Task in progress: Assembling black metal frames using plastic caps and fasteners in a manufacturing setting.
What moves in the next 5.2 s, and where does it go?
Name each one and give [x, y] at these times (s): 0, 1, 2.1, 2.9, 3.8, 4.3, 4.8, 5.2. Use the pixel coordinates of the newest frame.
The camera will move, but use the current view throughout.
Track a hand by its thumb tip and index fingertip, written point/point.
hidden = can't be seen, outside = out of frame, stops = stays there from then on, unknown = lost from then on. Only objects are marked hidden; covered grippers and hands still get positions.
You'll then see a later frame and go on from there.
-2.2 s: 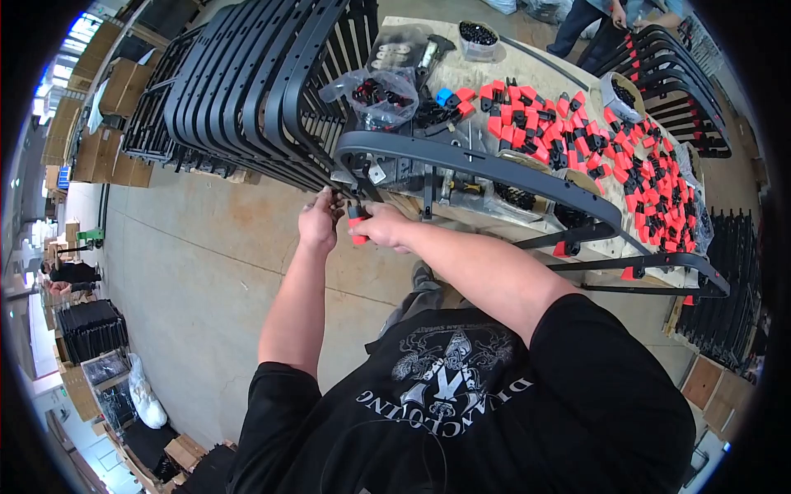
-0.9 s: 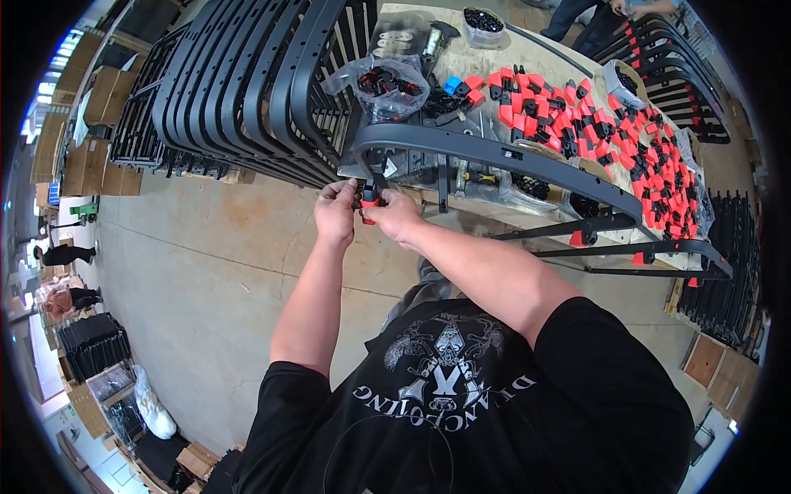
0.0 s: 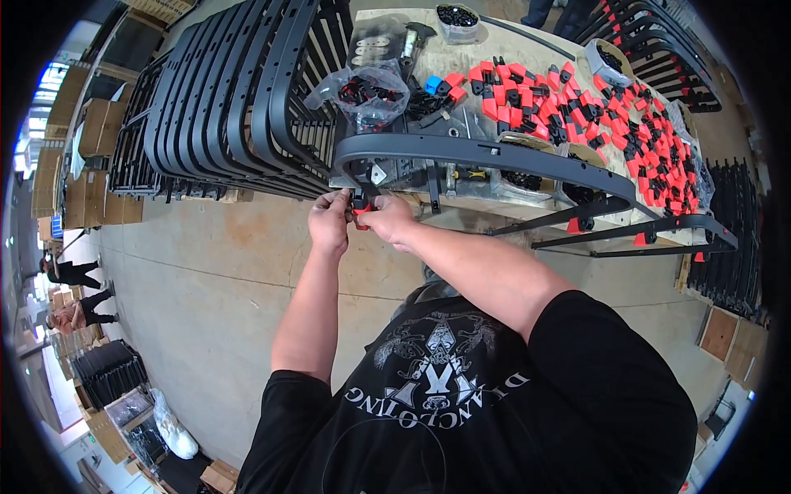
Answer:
red and black plastic cap: [361, 211] [369, 202] [360, 197] [360, 197] [369, 195] [358, 196] [363, 196] [368, 203]
left hand: [343, 190]/[345, 194] [384, 234]/[380, 220] [360, 208]/[352, 190] [361, 209]/[351, 187] [371, 207]/[360, 188] [353, 205]/[348, 189] [359, 201]/[355, 191] [360, 206]/[348, 192]
right hand: [357, 220]/[362, 215] [388, 187]/[369, 212] [368, 201]/[371, 193] [368, 190]/[370, 206] [375, 186]/[377, 199] [359, 188]/[362, 193] [362, 180]/[363, 194] [460, 218]/[461, 216]

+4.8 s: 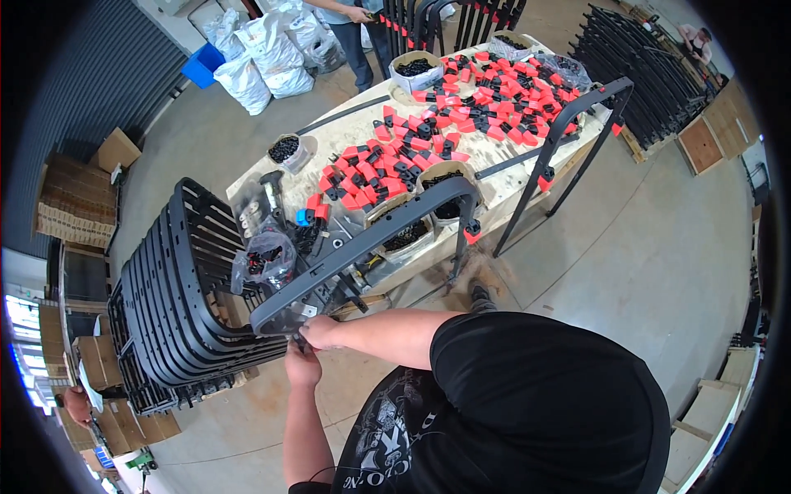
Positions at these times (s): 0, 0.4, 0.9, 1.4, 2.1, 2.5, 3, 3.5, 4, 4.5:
metal ratchet wrench: hidden hidden hidden hidden hidden [371, 341] [345, 330] [354, 326] [395, 310] [415, 302]
yellow and black T-handle hex key: [364, 267] [364, 267] hidden hidden hidden [363, 346] [318, 356] [311, 375] [307, 378] [294, 344]
left hand: [306, 343]/[300, 338] [310, 345]/[297, 341] [351, 294]/[335, 293] [349, 264]/[335, 267] [361, 245]/[349, 250] [377, 323]/[386, 326] [322, 372]/[331, 347] [320, 363]/[315, 355] [295, 382]/[305, 382] [287, 342]/[291, 343]
right hand: [297, 328]/[308, 336] [386, 301]/[391, 296] [507, 293]/[510, 298] [553, 293]/[553, 295] [531, 319]/[533, 320] [403, 310]/[377, 284] [362, 351]/[354, 342] [367, 349]/[365, 339] [407, 314]/[401, 308] [408, 302]/[401, 276]

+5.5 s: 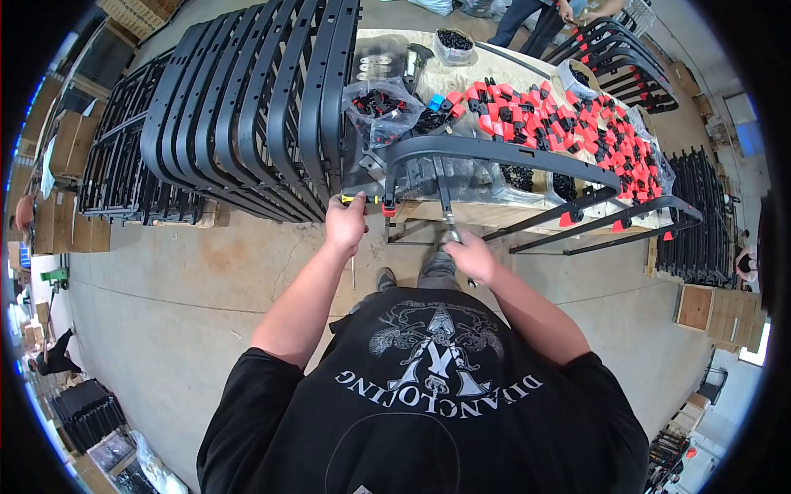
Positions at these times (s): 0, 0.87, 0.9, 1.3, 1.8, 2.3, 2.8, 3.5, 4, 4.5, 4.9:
metal ratchet wrench: [456, 242] [395, 245] [393, 247] [398, 222] [394, 241] [397, 222] [397, 243] [396, 247] [397, 232] stops
right hand: [449, 246]/[449, 246] [389, 236]/[392, 237] [389, 235]/[393, 237] [393, 223]/[398, 220] [386, 219]/[388, 226] [390, 232]/[395, 225] [388, 225]/[390, 228] [388, 235]/[387, 242] [387, 234]/[394, 230] stops

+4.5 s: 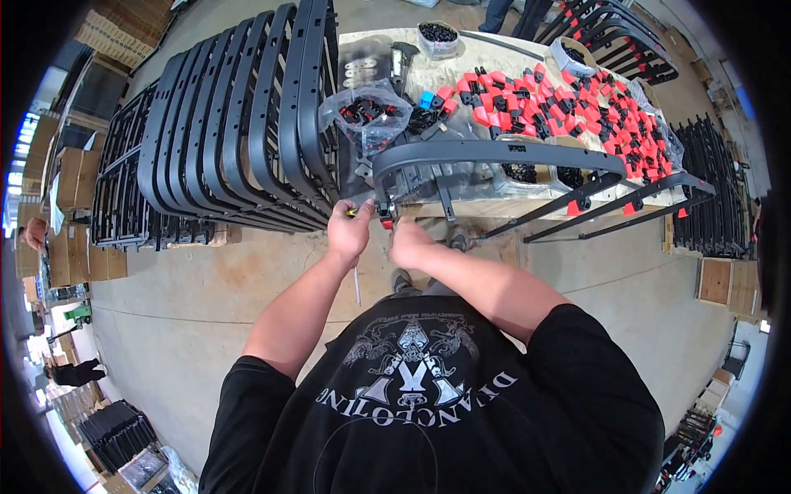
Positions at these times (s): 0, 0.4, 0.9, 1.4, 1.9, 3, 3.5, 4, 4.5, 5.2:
metal ratchet wrench: [397, 235] [397, 234] [393, 245] [397, 251] [397, 246] [398, 249] [459, 250] [522, 297] [534, 275] [558, 265]
yellow and black T-handle hex key: [353, 214] [354, 213] [349, 216] [351, 217] [347, 215] [354, 213] [357, 214] [352, 213] [339, 208] [337, 211]
left hand: [371, 202]/[363, 211] [369, 204]/[362, 212] [365, 204]/[358, 214] [369, 202]/[363, 211] [362, 212]/[358, 218] [374, 240]/[364, 240] [374, 214]/[368, 218] [375, 212]/[367, 222] [343, 192]/[342, 208] [336, 202]/[328, 199]
right hand: [389, 242]/[398, 235] [391, 245]/[396, 236] [384, 249]/[393, 247] [381, 250]/[386, 252] [379, 258]/[388, 253] [374, 252]/[381, 259] [446, 247]/[447, 250] [516, 300]/[517, 304] [528, 285]/[528, 287] [553, 272]/[550, 274]

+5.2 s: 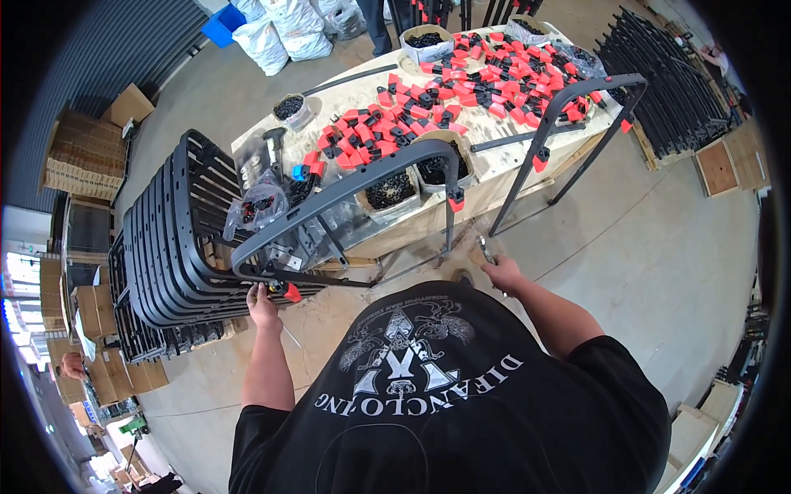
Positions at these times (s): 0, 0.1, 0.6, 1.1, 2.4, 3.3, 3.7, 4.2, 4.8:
metal ratchet wrench: [489, 257] [479, 261] [461, 281] [442, 255] [441, 236] [453, 231] [454, 238] [460, 238] [464, 237]
yellow and black T-handle hex key: [267, 290] [268, 289] [268, 299] [332, 286] [480, 187] [465, 191] [465, 189] [467, 187] [478, 185]
left hand: [261, 285]/[259, 283] [261, 285]/[259, 284] [264, 293]/[263, 294] [344, 284]/[330, 287] [448, 216]/[442, 211] [457, 207]/[457, 206] [456, 227]/[453, 227] [465, 226]/[462, 231] [466, 219]/[466, 228]
right hand: [485, 267]/[488, 268] [477, 272]/[481, 272] [456, 296]/[467, 293] [438, 271]/[439, 247] [483, 184]/[477, 188] [474, 176]/[466, 190] [471, 175]/[469, 192] [474, 173]/[473, 194] [468, 182]/[473, 198]

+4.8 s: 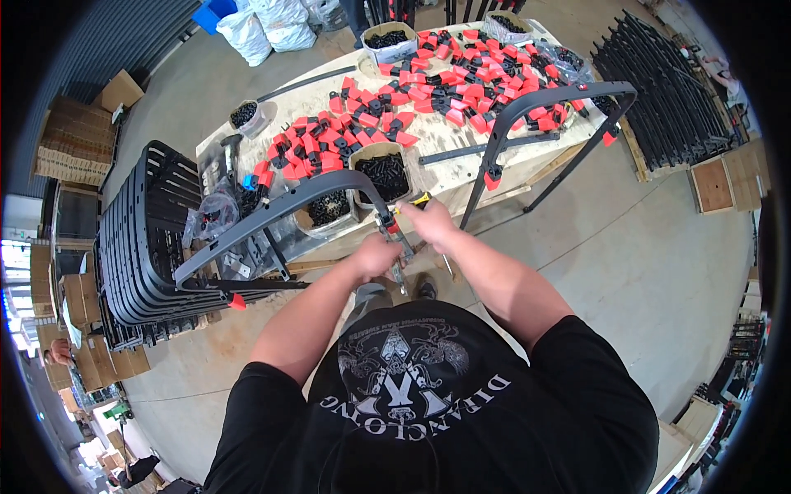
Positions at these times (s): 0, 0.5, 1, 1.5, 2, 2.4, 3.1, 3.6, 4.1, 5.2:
metal ratchet wrench: [394, 261] [378, 242] [393, 257] [387, 246] [385, 252] [383, 247] [392, 260] [393, 258] [392, 255] [280, 242]
left hand: [397, 242]/[397, 250] [392, 232]/[392, 242] [392, 245]/[387, 250] [395, 251]/[380, 247] [391, 242]/[391, 249] [395, 240]/[390, 247] [402, 251]/[394, 257] [399, 251]/[393, 253] [399, 251]/[382, 248] [293, 247]/[292, 245]
right hand: [404, 200]/[412, 215] [396, 208]/[410, 219] [394, 209]/[405, 222] [397, 210]/[410, 226] [397, 208]/[413, 227] [399, 209]/[415, 226] [398, 209]/[414, 226] [397, 210]/[412, 221] [410, 242]/[421, 239] [398, 217]/[409, 198]

